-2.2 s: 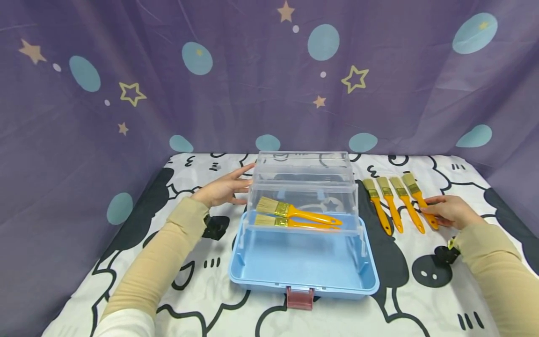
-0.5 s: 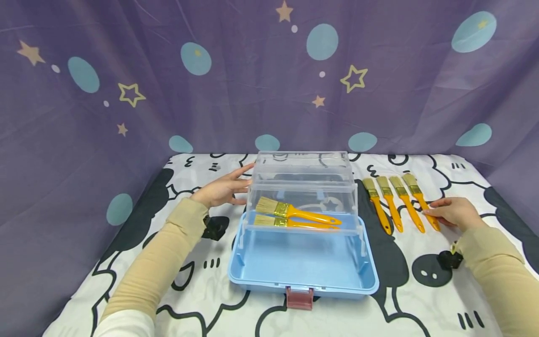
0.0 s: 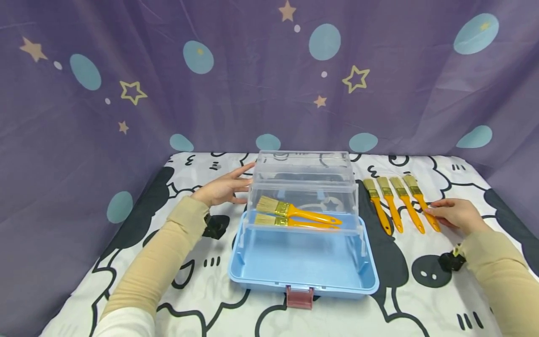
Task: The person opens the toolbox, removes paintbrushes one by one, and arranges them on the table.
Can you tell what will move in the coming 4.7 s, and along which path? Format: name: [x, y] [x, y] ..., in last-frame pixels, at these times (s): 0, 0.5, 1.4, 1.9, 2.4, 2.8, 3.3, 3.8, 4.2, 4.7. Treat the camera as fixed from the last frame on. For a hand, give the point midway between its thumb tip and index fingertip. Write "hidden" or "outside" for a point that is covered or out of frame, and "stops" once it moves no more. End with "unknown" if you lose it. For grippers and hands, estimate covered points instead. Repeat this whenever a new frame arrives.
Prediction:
right hand: [422, 208] [422, 207] [415, 201] [410, 200] [398, 199] [392, 194] [383, 191] [373, 183] [366, 171] [350, 163]

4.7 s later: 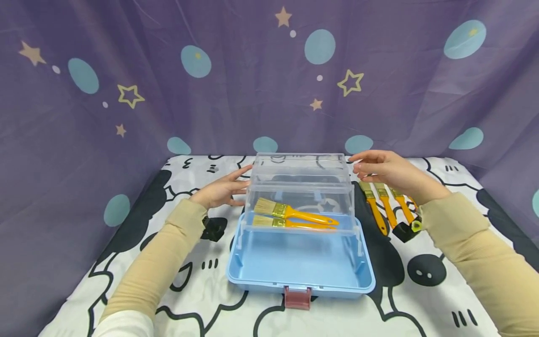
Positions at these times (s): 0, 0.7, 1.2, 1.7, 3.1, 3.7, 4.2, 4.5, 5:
right hand: [345, 164] [321, 170] [308, 184] [299, 197] [297, 214] stops

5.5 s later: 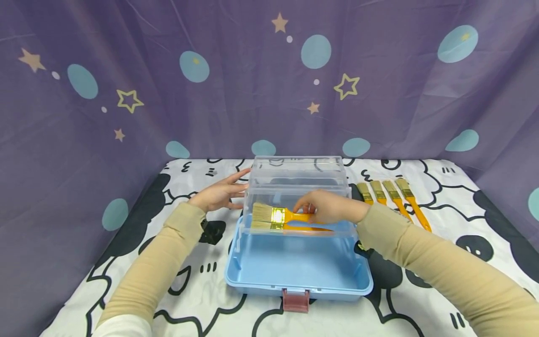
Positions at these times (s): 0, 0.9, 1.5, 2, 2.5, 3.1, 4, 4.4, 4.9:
wide orange-handled paintbrush: [293, 216] [294, 215] [294, 213] [296, 209] [300, 205] [311, 200] [329, 195] [335, 194] [348, 190]
right hand: [294, 218] [296, 217] [296, 214] [299, 210] [302, 207] [313, 203] [331, 201] [337, 202] [349, 199]

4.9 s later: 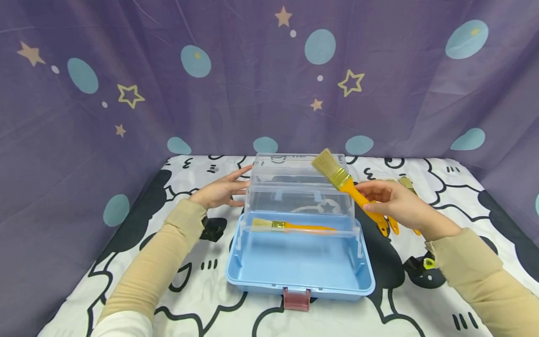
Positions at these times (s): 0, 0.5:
wide orange-handled paintbrush: [351, 189] [368, 183]
right hand: [352, 198] [368, 193]

